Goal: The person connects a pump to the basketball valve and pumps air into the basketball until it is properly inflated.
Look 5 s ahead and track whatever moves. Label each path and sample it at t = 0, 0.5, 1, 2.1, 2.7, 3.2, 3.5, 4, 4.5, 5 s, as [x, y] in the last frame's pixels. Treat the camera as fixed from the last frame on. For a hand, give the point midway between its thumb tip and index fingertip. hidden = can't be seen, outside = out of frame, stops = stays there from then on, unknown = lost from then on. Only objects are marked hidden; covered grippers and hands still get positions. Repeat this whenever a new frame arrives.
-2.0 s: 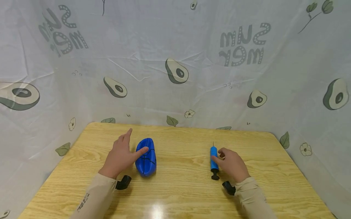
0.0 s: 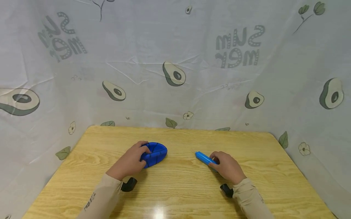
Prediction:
deflated blue basketball: [154, 154] [154, 153] [156, 154] [150, 155] [164, 150] [161, 149] [160, 151] stops
blue hand pump: [207, 159] [207, 160] [206, 160] [205, 159] [205, 160] [203, 151] [199, 147] [197, 147] stops
left hand: [150, 157] [155, 150] [155, 151] [170, 155] [173, 146] [169, 146] [168, 148] stops
right hand: [212, 163] [212, 163] [211, 163] [212, 163] [213, 164] [211, 153] [208, 150] [205, 149] stops

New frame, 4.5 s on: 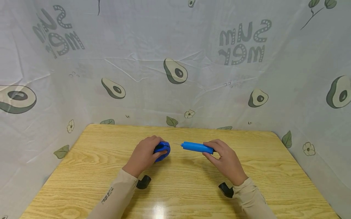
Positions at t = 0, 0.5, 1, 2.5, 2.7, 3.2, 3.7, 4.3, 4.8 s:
deflated blue basketball: [161, 150] [162, 152] [162, 152] [164, 152] [164, 151] [164, 152] [163, 155] stops
blue hand pump: [199, 147] [197, 148] [195, 150] [195, 151] [196, 152] [197, 151] [195, 152] stops

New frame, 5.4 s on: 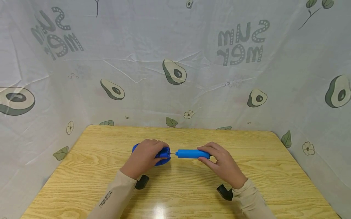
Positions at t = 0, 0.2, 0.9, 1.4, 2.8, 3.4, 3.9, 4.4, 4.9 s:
deflated blue basketball: [157, 155] [157, 155] [159, 154] [159, 153] [160, 162] [161, 164] [163, 161] [164, 160] [163, 158]

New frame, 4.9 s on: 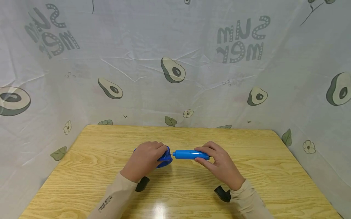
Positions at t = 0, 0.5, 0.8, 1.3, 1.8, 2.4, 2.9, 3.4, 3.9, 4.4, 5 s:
deflated blue basketball: [162, 158] [163, 159] [160, 153] [158, 153] [157, 155] [157, 150] [156, 153] [157, 153] [156, 153] [161, 155] [164, 153]
blue hand pump: [192, 155] [195, 149] [192, 146] [192, 146] [193, 145] [192, 145] [189, 147] [188, 149] [187, 150] [189, 150] [190, 150]
left hand: [169, 156] [169, 154] [165, 149] [161, 147] [162, 150] [160, 147] [160, 150] [164, 150] [168, 152] [171, 151] [173, 148]
right hand: [198, 155] [201, 150] [200, 147] [199, 147] [200, 146] [200, 146] [196, 148] [194, 150] [191, 152] [193, 150] [195, 151]

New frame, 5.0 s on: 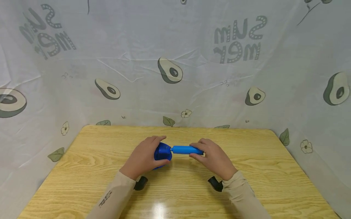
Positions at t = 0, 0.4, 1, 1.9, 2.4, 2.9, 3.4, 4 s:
deflated blue basketball: [162, 154] [158, 155] [159, 143] [156, 146] [162, 140] [159, 140] [157, 139] [155, 137]
blue hand pump: [188, 150] [191, 149] [187, 154] [186, 159] [183, 160] [180, 161] [175, 161] [169, 163]
left hand: [171, 149] [155, 151] [159, 135] [146, 144] [156, 140] [171, 158] [176, 156] [172, 152]
right hand: [193, 151] [195, 151] [193, 156] [193, 162] [189, 164] [183, 165] [178, 166] [182, 177]

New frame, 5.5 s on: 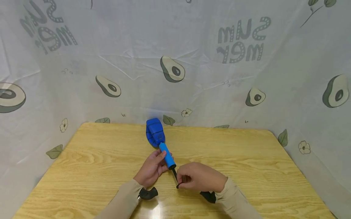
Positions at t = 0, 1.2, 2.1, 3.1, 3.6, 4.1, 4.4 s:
right hand: [183, 187] [181, 177] [186, 190] [182, 174] [182, 179] [184, 192] [185, 196]

